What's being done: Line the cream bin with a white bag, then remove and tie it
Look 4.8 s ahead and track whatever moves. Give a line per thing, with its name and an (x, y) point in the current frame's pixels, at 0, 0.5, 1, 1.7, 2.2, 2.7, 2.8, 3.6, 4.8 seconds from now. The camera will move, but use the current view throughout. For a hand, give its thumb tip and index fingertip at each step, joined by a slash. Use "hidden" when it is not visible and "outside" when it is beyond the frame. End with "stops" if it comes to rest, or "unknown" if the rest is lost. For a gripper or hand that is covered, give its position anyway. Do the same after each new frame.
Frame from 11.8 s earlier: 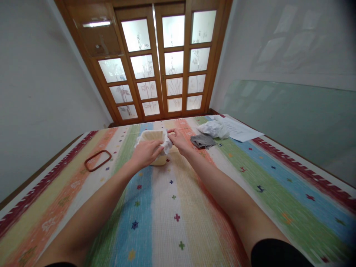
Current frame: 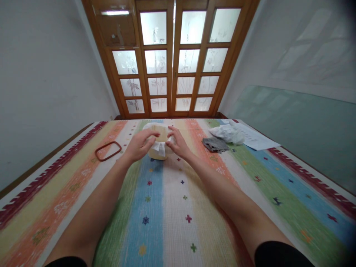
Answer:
brown bin rim ring: (108, 151) (108, 151) (108, 151) (108, 151) (108, 151) (108, 151) (110, 151) (119, 144) (154, 131)
left hand: (153, 138)/(157, 135) (162, 141)/(168, 138) (166, 139)/(161, 142) (164, 146)/(161, 146) (163, 144)/(162, 145) (129, 136)/(129, 138) (121, 150)/(119, 152) (120, 147)/(118, 147) (152, 142)/(154, 139)
right hand: (165, 143)/(166, 137) (171, 139)/(167, 129) (167, 146)/(167, 129) (166, 145)/(164, 130) (165, 135)/(162, 124) (156, 146)/(157, 129) (156, 146)/(157, 132) (157, 146)/(162, 141) (160, 141)/(161, 127)

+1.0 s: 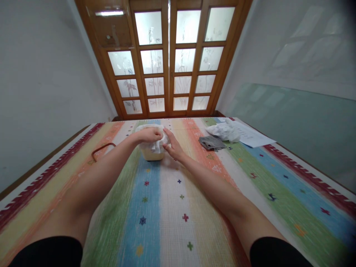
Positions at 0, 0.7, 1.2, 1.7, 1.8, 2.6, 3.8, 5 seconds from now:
brown bin rim ring: (105, 152) (105, 152) (105, 152) (105, 152) (107, 152) (116, 145) (149, 131) (148, 135)
left hand: (162, 139)/(158, 142) (161, 145)/(157, 145) (159, 144)/(158, 145) (126, 136)/(125, 139) (118, 151)/(116, 153) (117, 148)/(115, 148) (148, 142)/(150, 139) (138, 137)/(141, 130)
right hand: (163, 145)/(163, 129) (162, 144)/(161, 130) (160, 135)/(158, 124) (152, 146)/(153, 129) (152, 146)/(153, 132) (153, 145)/(159, 141) (156, 141)/(157, 127) (158, 136)/(158, 138)

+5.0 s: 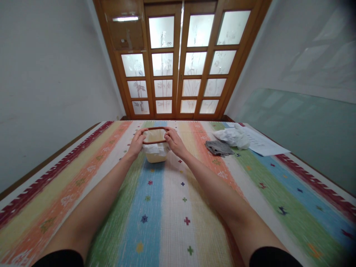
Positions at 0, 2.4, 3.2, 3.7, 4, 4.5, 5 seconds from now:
cream plastic bin: (156, 148) (175, 151) (177, 158) stops
white plastic bag: (156, 142) (175, 154) (175, 161) stops
brown bin rim ring: (155, 135) (176, 146) (181, 154) (181, 155) (180, 154) (182, 154) (178, 155)
left hand: (145, 136)/(148, 130) (165, 136)/(170, 133) (171, 139)/(173, 136) (171, 140)/(170, 134) (170, 140)/(169, 136) (171, 138)/(168, 142) (169, 137)/(167, 142)
right hand: (165, 137)/(165, 139) (176, 138)/(177, 138) (170, 146)/(171, 136) (176, 141)/(171, 134) (173, 146)/(169, 137) (171, 147)/(166, 137) (171, 141)/(167, 139)

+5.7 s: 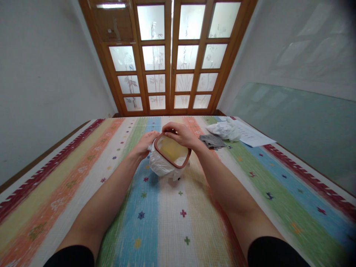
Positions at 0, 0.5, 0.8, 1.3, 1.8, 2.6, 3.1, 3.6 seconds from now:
left hand: (162, 133)/(160, 138) (163, 134)/(160, 138) (163, 134)/(159, 139) (157, 132)/(157, 134) (160, 134)/(159, 132) (163, 135)/(169, 134) (162, 136)/(170, 134) (170, 140)/(178, 137)
right hand: (165, 134)/(162, 133) (165, 134)/(161, 134) (165, 134)/(160, 134) (165, 134)/(159, 134) (166, 133)/(159, 132) (164, 142)/(162, 145) (161, 145)/(161, 149) (162, 154)/(161, 153)

